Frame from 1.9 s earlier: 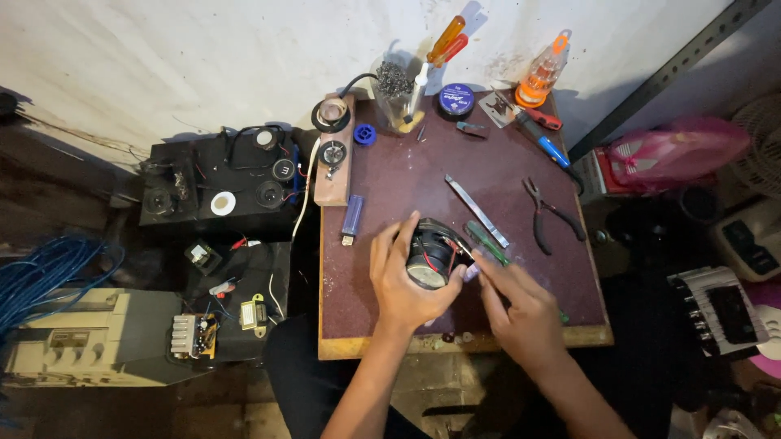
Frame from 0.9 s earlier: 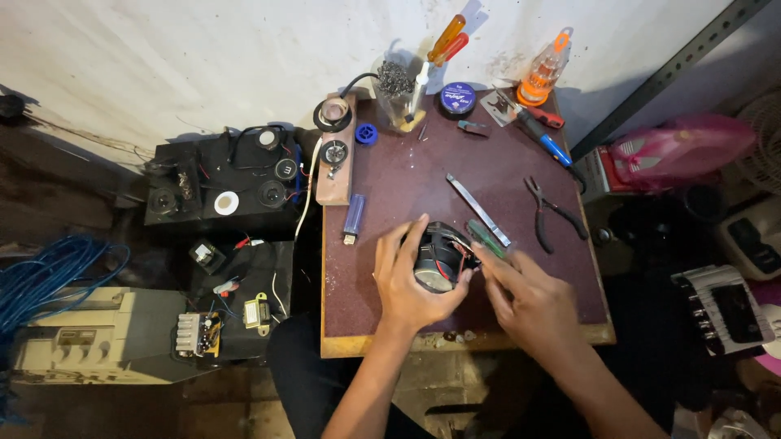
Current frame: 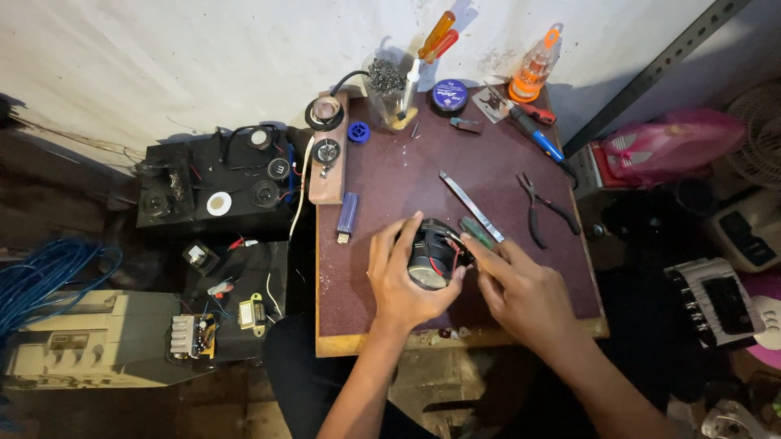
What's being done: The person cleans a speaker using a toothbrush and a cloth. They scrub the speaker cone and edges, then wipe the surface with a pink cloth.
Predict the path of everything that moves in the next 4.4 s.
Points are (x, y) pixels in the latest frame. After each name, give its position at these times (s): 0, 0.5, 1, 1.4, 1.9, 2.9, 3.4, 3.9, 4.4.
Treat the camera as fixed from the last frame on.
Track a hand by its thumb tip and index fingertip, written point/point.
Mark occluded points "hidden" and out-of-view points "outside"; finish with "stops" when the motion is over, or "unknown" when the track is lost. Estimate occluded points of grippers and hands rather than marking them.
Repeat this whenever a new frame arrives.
left hand: (460, 269)/(419, 217) (459, 271)/(423, 218) (453, 269)/(423, 217) (448, 272)/(425, 220) (463, 272)/(423, 218) (465, 272)/(425, 219) (463, 271)/(426, 218) (460, 270)/(428, 219) (462, 278)/(434, 223)

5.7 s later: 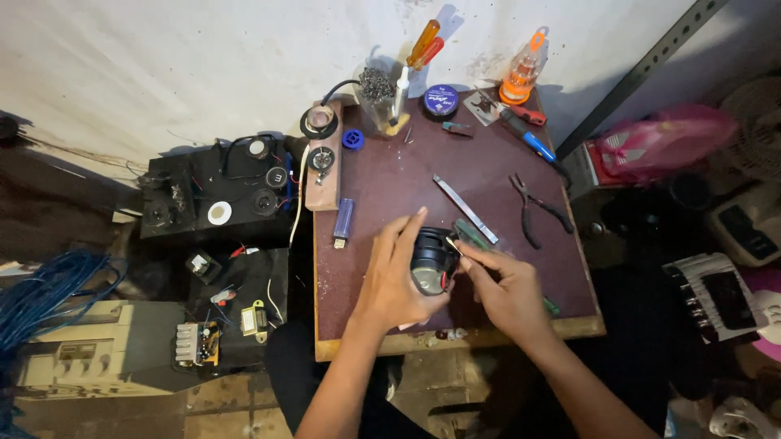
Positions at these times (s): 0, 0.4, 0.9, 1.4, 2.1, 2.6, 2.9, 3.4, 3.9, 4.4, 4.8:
right hand: (468, 262)/(461, 244) (467, 261)/(460, 240) (473, 267)/(465, 247) (473, 264)/(464, 254) (469, 259)/(468, 261) (474, 262)/(469, 267) (471, 261)/(467, 263) (473, 264)/(471, 267) (470, 257)/(467, 260) (472, 257)/(468, 261) (461, 249)/(466, 252)

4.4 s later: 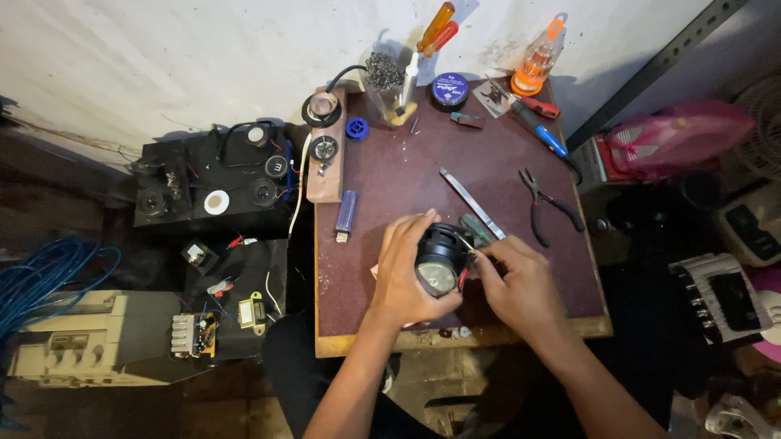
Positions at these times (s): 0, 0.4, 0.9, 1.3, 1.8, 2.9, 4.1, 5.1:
left hand: (459, 289)/(433, 213) (461, 285)/(436, 215) (452, 284)/(418, 204) (454, 272)/(420, 198) (454, 273)/(421, 198) (453, 275)/(426, 203) (457, 270)/(429, 205) (461, 280)/(438, 216)
right hand: (481, 254)/(477, 258) (470, 246)/(475, 248) (495, 262)/(482, 243) (485, 265)/(477, 248) (479, 264)/(470, 250) (488, 274)/(478, 269) (476, 265)/(466, 256) (479, 260)/(471, 253)

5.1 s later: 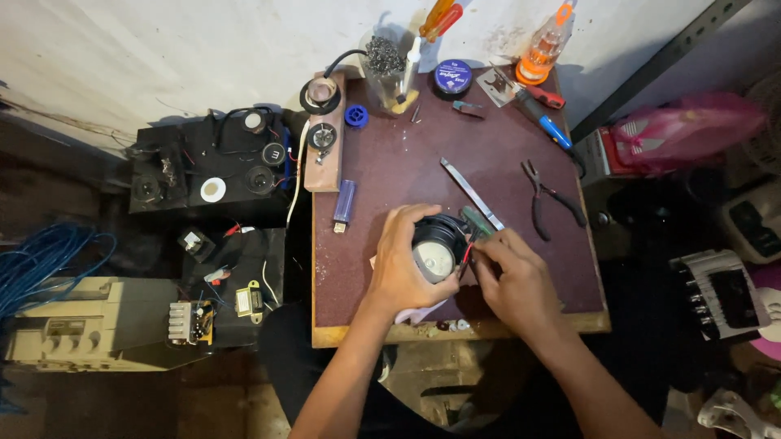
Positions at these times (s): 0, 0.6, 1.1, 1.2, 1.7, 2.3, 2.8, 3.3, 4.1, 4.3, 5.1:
thin red-handled tool with pale tip: (471, 241) (471, 244) (472, 249) (473, 249) (472, 247) (474, 246) (469, 242) (462, 235) (466, 239) (456, 234) (480, 252)
left hand: (458, 274)/(436, 209) (457, 276)/(437, 216) (457, 277)/(438, 218) (457, 277)/(438, 219) (458, 278)/(437, 221) (460, 277)/(439, 223) (460, 281)/(439, 223) (460, 285)/(442, 227) (460, 288)/(441, 225) stops

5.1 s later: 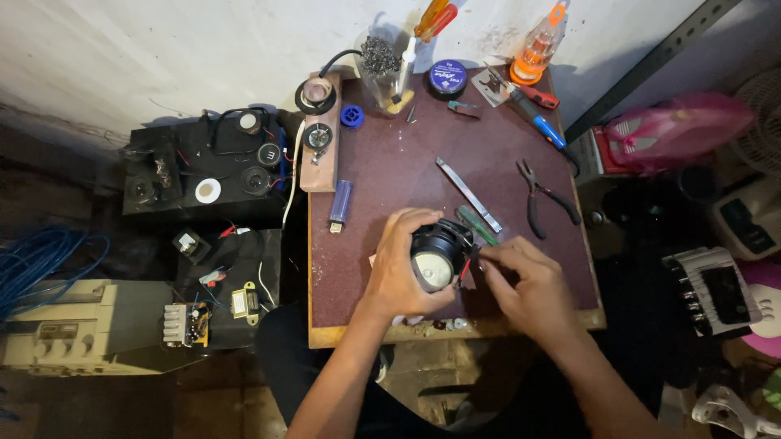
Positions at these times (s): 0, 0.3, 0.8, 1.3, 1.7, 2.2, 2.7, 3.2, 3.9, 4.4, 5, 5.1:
round black speaker: (438, 255) (438, 254) (431, 249) (420, 238) (421, 239) (419, 237) (419, 236) (420, 237) (409, 231) (407, 230) (414, 234) (418, 237)
green toothbrush: (489, 238) (489, 238) (489, 238) (489, 238) (490, 248) (468, 244) (486, 251) (466, 238) (510, 267) (525, 269) (515, 258) (509, 263)
thin red-handled tool with pale tip: (477, 250) (475, 253) (492, 262) (478, 257) (477, 263) stops
left hand: (455, 282)/(434, 220) (455, 281)/(432, 219) (448, 273)/(422, 211) (439, 255)/(403, 200) (442, 255)/(403, 203) (442, 254)/(382, 190) (442, 255)/(386, 188) (443, 256)/(388, 188) (429, 248)/(365, 180) (428, 244)/(363, 179) (433, 254)/(376, 186) (440, 256)/(385, 187)
right hand: (482, 263)/(474, 256) (483, 268)/(477, 260) (494, 272)/(488, 263) (491, 246)/(497, 246) (499, 244)/(504, 238) (497, 241)/(500, 236) (501, 246)/(500, 242) (477, 229)/(477, 225) (511, 253)/(504, 251) (514, 260)/(513, 254) (511, 252)/(515, 250) (495, 260)/(495, 257)

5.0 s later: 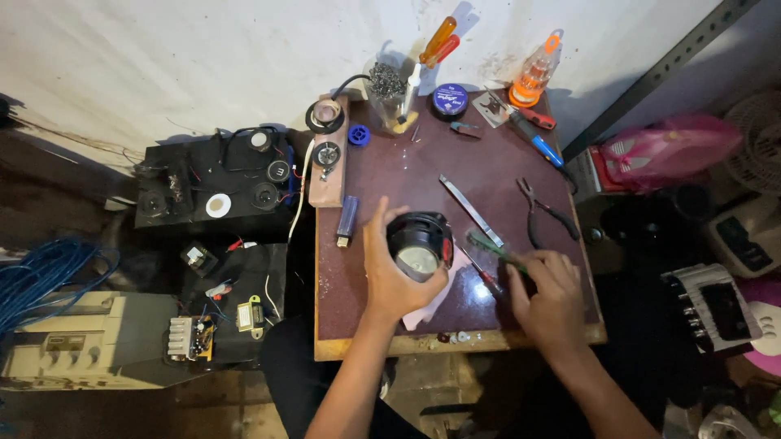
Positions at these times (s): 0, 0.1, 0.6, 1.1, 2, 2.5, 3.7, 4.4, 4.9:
thin red-handled tool with pale tip: (484, 277) (482, 275) (491, 271) (468, 283) (477, 224) (486, 239) (455, 248) (449, 237) (455, 248)
left hand: (438, 266)/(383, 200) (444, 268)/(392, 201) (436, 262)/(380, 198) (426, 249)/(364, 198) (454, 272)/(404, 210) (436, 272)/(414, 194) (440, 257)/(404, 201) stops
right hand: (512, 265)/(516, 263) (496, 273)/(497, 270) (500, 274)/(493, 271) (475, 291)/(466, 274) (450, 227)/(449, 223) (457, 235)/(458, 239) (468, 275)/(458, 254) (462, 264)/(451, 242) (466, 277)/(460, 265)

